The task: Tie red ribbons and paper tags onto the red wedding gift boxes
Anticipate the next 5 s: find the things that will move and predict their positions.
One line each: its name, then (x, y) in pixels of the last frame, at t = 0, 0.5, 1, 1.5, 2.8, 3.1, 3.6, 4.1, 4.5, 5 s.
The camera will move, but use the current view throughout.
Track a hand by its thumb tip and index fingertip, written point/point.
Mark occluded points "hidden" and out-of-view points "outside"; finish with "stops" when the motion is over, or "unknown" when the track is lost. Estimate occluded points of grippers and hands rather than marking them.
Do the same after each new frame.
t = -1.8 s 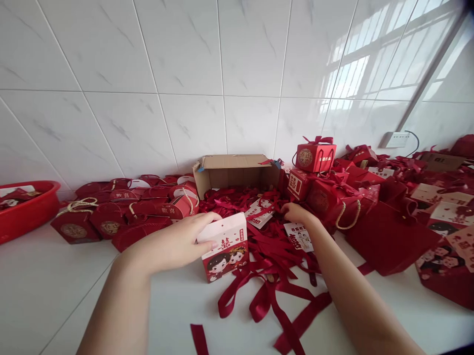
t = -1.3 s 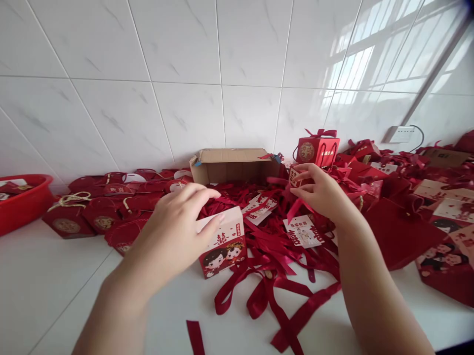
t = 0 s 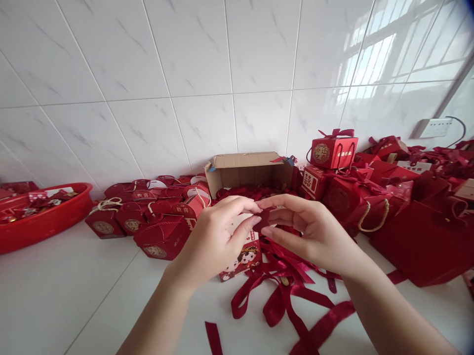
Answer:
cartoon couple gift box: (241, 248) (237, 257) (237, 256) (237, 255) (246, 224) (261, 224) (262, 228) (264, 222) (269, 217) (281, 201)
dark red handle strap: (263, 217) (257, 229) (258, 223) (259, 223) hidden hidden hidden hidden hidden (283, 208)
left hand: (254, 219)/(263, 214) (257, 219)/(260, 224) (260, 213)/(258, 219) (253, 218)/(259, 224) (240, 206)/(227, 182) (255, 202)/(251, 195) (256, 204)/(257, 205) (258, 209)/(260, 209) (284, 224)/(248, 193) (273, 221)/(271, 228)
right hand: (268, 230)/(257, 209) (273, 229)/(256, 237) (268, 225)/(265, 229) (264, 228)/(264, 224) (263, 220)/(266, 217) (265, 216)/(269, 214) (265, 212)/(268, 210) (270, 211)/(275, 209) (277, 196)/(293, 195) (302, 179)/(316, 181)

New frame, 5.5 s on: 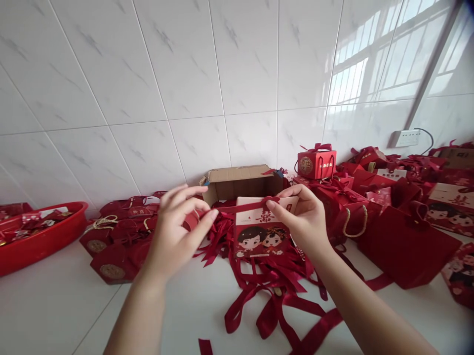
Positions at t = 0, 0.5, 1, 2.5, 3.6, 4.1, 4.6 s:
cartoon couple gift box: (261, 229) (240, 254) (253, 236) (267, 232) (263, 224) (254, 228) (251, 224)
dark red handle strap: (237, 208) (201, 261) (222, 268) (238, 245) (246, 264) (246, 250) (241, 236)
left hand: (213, 213)/(210, 221) (200, 223)/(203, 216) (210, 250)/(213, 247) (248, 236)/(260, 229) (242, 246)/(254, 247) (240, 239)/(244, 224) (241, 228)/(239, 215)
right hand: (270, 204)/(283, 202) (244, 273)/(252, 281) (260, 247)/(269, 248) (264, 244)/(270, 245) (270, 240)/(276, 251) (264, 237)/(274, 245) (259, 232)/(270, 237)

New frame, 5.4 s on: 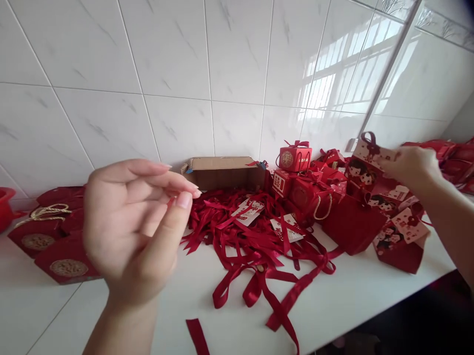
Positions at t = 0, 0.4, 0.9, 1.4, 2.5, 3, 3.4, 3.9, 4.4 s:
cartoon couple gift box: (373, 172) (379, 181) (388, 195) stops
white printed paper tag: (287, 228) (287, 228) (287, 228) (287, 228) (311, 188) (318, 184) (316, 187) (303, 195) (296, 202)
bunch of red ribbons and straps: (244, 233) (244, 233) (244, 233) (252, 217) (242, 212) (247, 204) (232, 202) (243, 205) (242, 208)
left hand: (185, 200)/(159, 174) (178, 206)/(148, 176) (222, 235)/(232, 202) (257, 272)/(248, 235) (219, 187)/(212, 183) (272, 251)/(268, 224) (217, 175)/(212, 173) (247, 236)/(240, 214) (246, 224)/(245, 220)

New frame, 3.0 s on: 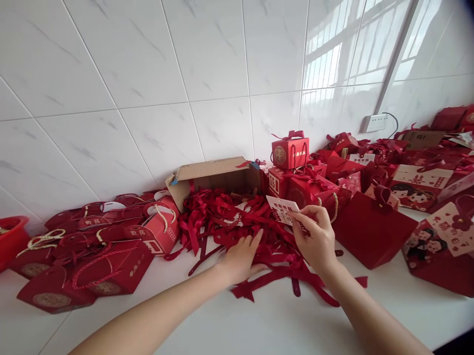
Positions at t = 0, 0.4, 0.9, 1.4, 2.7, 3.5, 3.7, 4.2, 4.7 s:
white printed paper tag: (284, 211) (284, 210) (281, 213) (277, 217) (243, 206) stops
bunch of red ribbons and straps: (230, 219) (221, 213) (224, 220) (227, 221) (213, 234) (182, 240) stops
small red gift box with cord handles: (118, 269) (118, 269) (118, 269) (118, 269) (118, 269) (107, 282) (111, 280) (177, 299) (203, 300)
red satin ribbon: hidden hidden hidden hidden hidden (265, 260) (268, 258) (250, 247) (251, 266)
left hand: (267, 269)/(264, 235) (202, 185)/(198, 182) (235, 254)/(230, 226) (238, 237)/(238, 231) (199, 225)/(203, 228) (103, 277)/(106, 282) (100, 266)/(101, 268) (160, 291)/(150, 255) (206, 292)/(216, 246)
right hand: (300, 217)/(287, 214) (299, 217)/(288, 214) (294, 222)/(281, 220) (292, 221)/(280, 220) (237, 222)/(232, 205) (247, 204)/(251, 222) (247, 206)/(252, 222) (245, 225)/(269, 235) (233, 252)/(250, 247)

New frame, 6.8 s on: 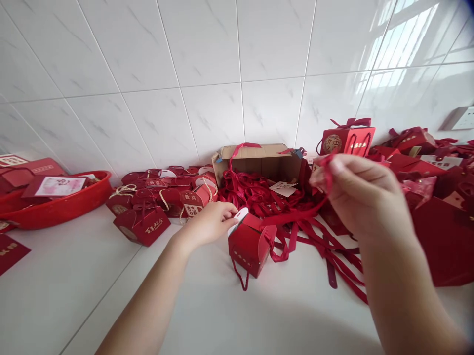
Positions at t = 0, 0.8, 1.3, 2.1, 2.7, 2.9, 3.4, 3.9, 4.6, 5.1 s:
small red gift box with cord handles: (251, 246) (262, 255) (259, 252) stops
red satin ribbon: (300, 214) (284, 245) (281, 241) (259, 228) (259, 226) (259, 225) (259, 225) (258, 224) (255, 228) (253, 233)
left hand: (243, 219)/(239, 224) (250, 226)/(251, 223) (235, 216)/(235, 221) (240, 233)/(238, 234) (214, 226)/(207, 226) (205, 223)/(200, 223) (204, 207)/(201, 211) (209, 200)/(217, 183) (219, 161)/(218, 166) (227, 157)/(222, 160)
right hand: (324, 165)/(316, 165) (250, 220)/(258, 217) (256, 215)/(258, 215) (279, 237)/(277, 228) (297, 234)/(301, 229) (299, 225)/(306, 223) (309, 207)/(321, 214) (310, 174)/(306, 174) (294, 161)/(295, 172) (288, 154)/(292, 168)

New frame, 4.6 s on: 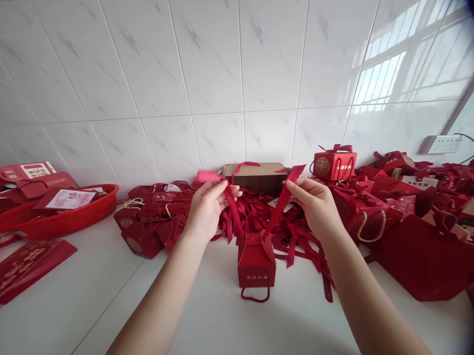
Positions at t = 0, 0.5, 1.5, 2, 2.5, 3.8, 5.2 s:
red satin ribbon: (256, 238) (255, 241) (255, 243) (256, 245) (259, 246) (264, 250) (264, 254)
left hand: (228, 181)/(227, 184) (235, 178)/(230, 181) (241, 186)/(238, 181) (238, 182)/(236, 179) (242, 184)/(237, 183) (247, 189)/(233, 179) (245, 180)/(230, 174)
right hand: (287, 183)/(289, 191) (282, 178)/(286, 187) (282, 172)/(282, 182) (282, 172)/(280, 180) (288, 170)/(287, 179) (295, 173)/(291, 180) (293, 171)/(290, 179)

